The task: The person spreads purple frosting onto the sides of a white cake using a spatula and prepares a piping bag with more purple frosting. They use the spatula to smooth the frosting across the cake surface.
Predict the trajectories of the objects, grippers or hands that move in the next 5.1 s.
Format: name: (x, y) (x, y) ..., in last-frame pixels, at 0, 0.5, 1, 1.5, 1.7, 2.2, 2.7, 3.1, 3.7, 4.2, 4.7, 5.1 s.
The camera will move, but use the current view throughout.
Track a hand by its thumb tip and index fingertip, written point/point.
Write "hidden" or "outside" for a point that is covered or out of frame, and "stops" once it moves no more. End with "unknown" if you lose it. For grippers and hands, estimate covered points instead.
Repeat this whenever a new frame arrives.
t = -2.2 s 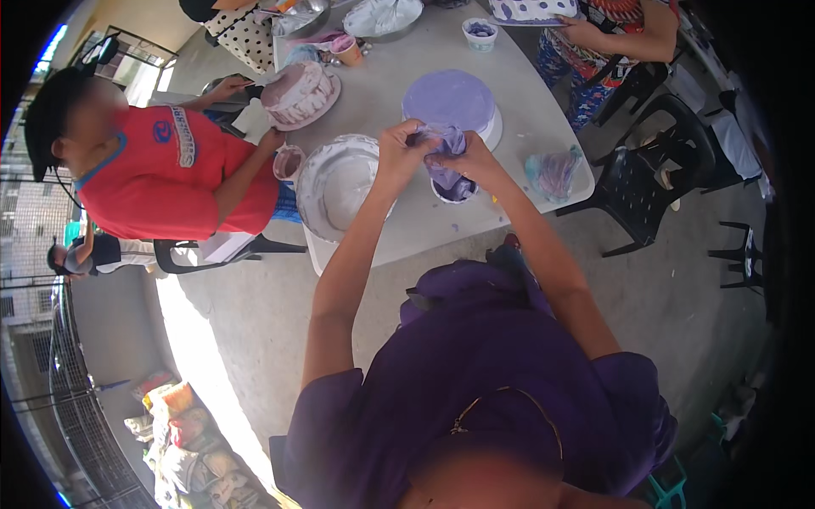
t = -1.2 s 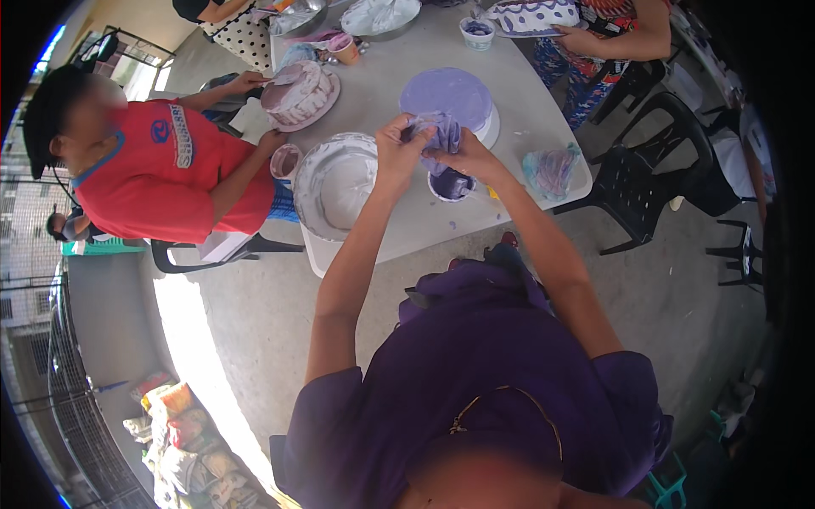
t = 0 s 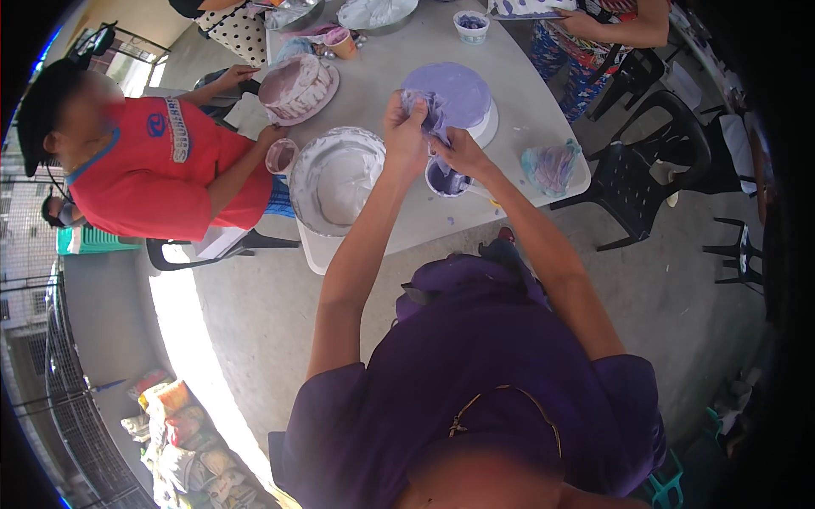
piping bag of purple frosting: (432, 120) (438, 115) (441, 115) (442, 124) (446, 129) (445, 133) (444, 138) (446, 137) (439, 131) (432, 131) stops
left hand: (420, 96)/(422, 98) (427, 89)/(427, 85) (432, 91)/(432, 88) (437, 94)/(436, 97) (436, 97)/(436, 97) (429, 120)/(426, 111) (430, 112)/(433, 106) (439, 118)/(436, 95) (437, 120)/(429, 102) (425, 115)/(414, 89) (429, 123)/(420, 92) (432, 118)/(419, 87)
right hand: (428, 140)/(437, 149) (432, 133)/(437, 136) (435, 135)/(439, 134) (451, 165)/(453, 133) (459, 163)/(459, 126) (438, 150)/(434, 128) (456, 123)/(432, 130) (447, 114)/(437, 127) (441, 124)/(429, 136) (434, 139)/(431, 145) (429, 148)/(432, 152) (436, 144)/(442, 157)

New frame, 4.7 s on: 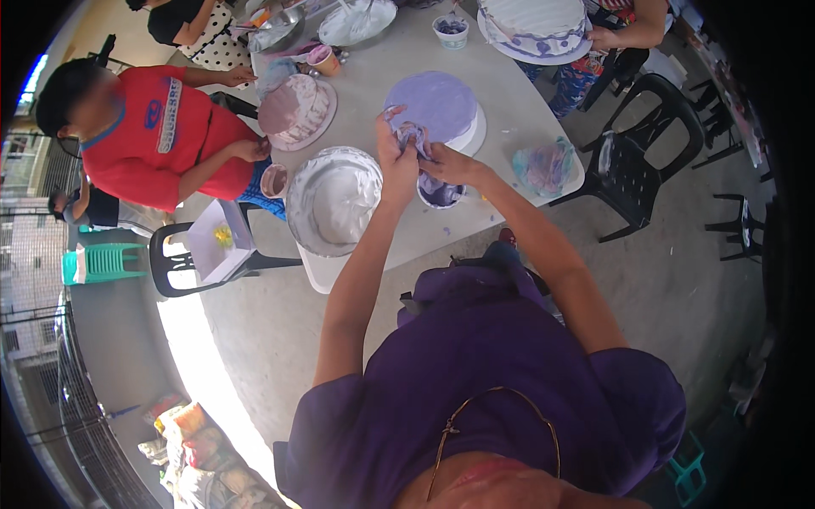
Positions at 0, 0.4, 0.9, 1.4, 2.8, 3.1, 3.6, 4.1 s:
piping bag of purple frosting: (418, 144) (418, 141) (442, 146) (482, 151) (488, 166) (480, 161) (483, 166) (481, 170)
left hand: (413, 138)/(401, 108) (416, 133)/(400, 103) (432, 134)/(412, 97) (433, 225)/(417, 203) (412, 157)/(414, 156) (402, 156)/(400, 153) (464, 214)/(426, 173) (450, 210)/(427, 169)
right hand: (416, 162)/(421, 166) (423, 157)/(430, 170) (446, 138)/(446, 154) (487, 132)/(482, 147) (504, 140)/(496, 152) (493, 136)/(487, 149) (498, 140)/(492, 153) (502, 144)/(494, 156)

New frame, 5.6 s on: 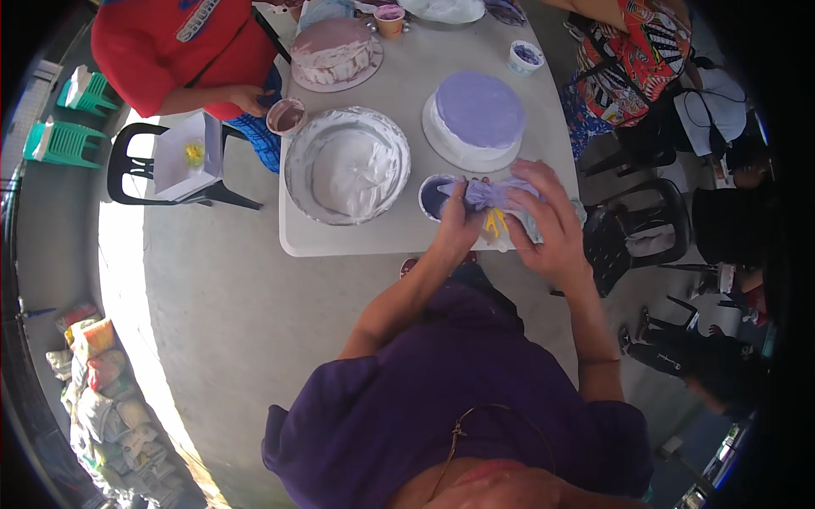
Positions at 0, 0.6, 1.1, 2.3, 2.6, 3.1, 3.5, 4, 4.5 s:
piping bag of purple frosting: (490, 195) (483, 205) (477, 206) (508, 176) stops
left hand: (456, 181)/(471, 179) (478, 193)/(485, 192) (469, 190)/(469, 192) (499, 160)/(501, 165) stops
right hand: (529, 205)/(553, 178) (501, 222)/(498, 200) (492, 223)/(482, 203) (517, 193)/(511, 174) (518, 192)/(512, 171) (520, 191)/(512, 170) (519, 190)/(512, 171) (519, 190)/(512, 174) (525, 191)/(518, 170)

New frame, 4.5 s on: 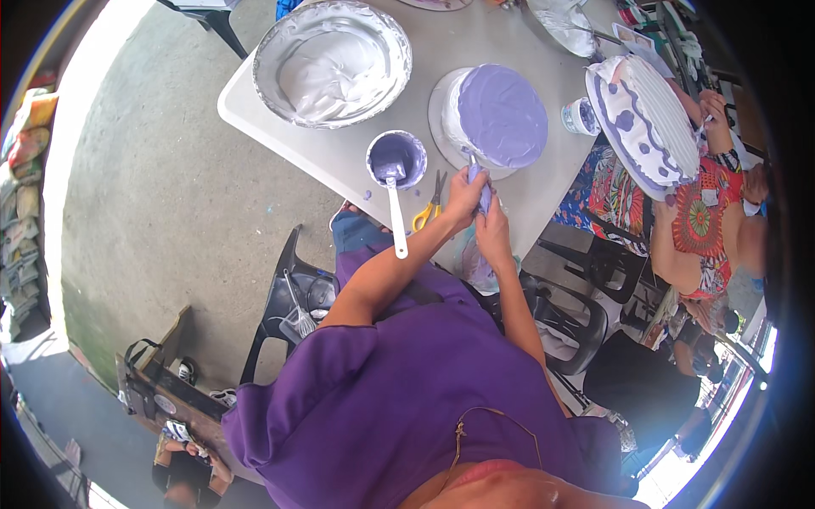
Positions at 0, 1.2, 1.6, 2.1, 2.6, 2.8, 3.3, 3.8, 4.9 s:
piping bag of purple frosting: (481, 187) (482, 189) (479, 185) (482, 194) (483, 209) (483, 212) (486, 204) (421, 110) (445, 128)
right hand: (481, 211)/(490, 189) (484, 213)/(491, 191) (481, 208)/(489, 188) (475, 223)/(485, 202) (480, 230)/(489, 213) (480, 234)/(489, 219) (486, 228)/(494, 203) (426, 154)/(439, 114) (428, 146)/(453, 115)

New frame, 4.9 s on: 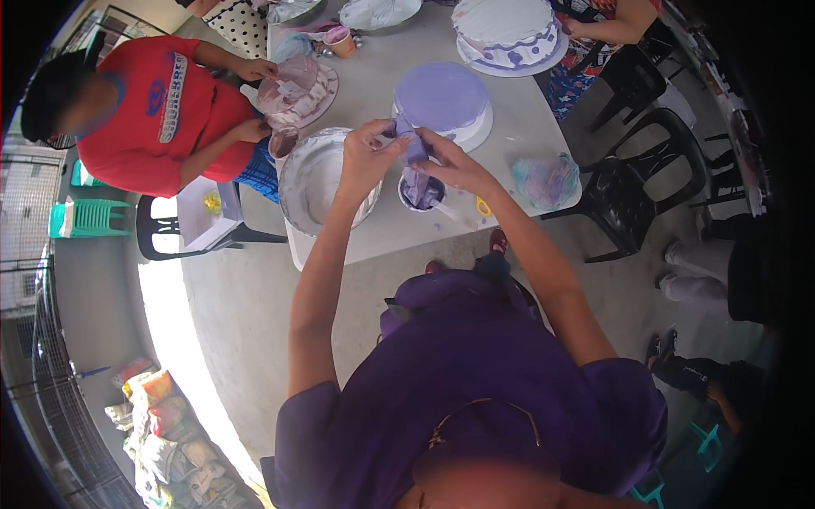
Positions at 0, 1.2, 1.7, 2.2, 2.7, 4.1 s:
left hand: (406, 139)/(404, 130) (406, 149)/(408, 139) stops
right hand: (415, 167)/(407, 139) (415, 156)/(405, 145) (421, 170)/(417, 164) (414, 166)/(400, 149) (411, 165)/(408, 173) (417, 184)/(412, 177)

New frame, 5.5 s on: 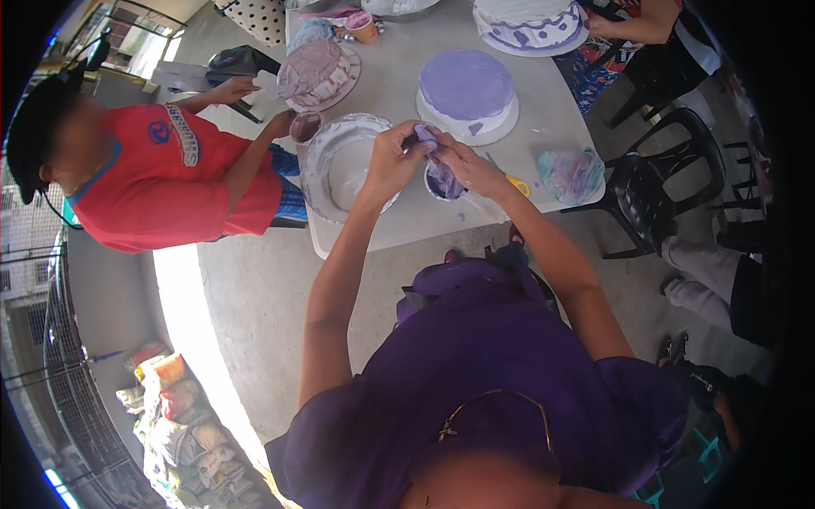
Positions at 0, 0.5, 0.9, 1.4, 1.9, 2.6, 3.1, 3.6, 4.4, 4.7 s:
left hand: (430, 147)/(437, 135) (420, 137)/(426, 126) (418, 135)/(422, 123) (418, 130)/(421, 120) (426, 125)/(427, 110) (427, 142)/(438, 130) (429, 140)/(440, 131) (418, 135)/(425, 130) (443, 141)/(446, 135) (449, 150)/(452, 144)
right hand: (440, 148)/(425, 139) (441, 161)/(438, 166) (442, 169)/(438, 172) (447, 175)/(446, 173) (448, 173)/(446, 166) (445, 143)/(430, 139) (437, 146)/(424, 141) (445, 165)/(441, 168) (450, 178)/(447, 170) (452, 177)/(445, 171)

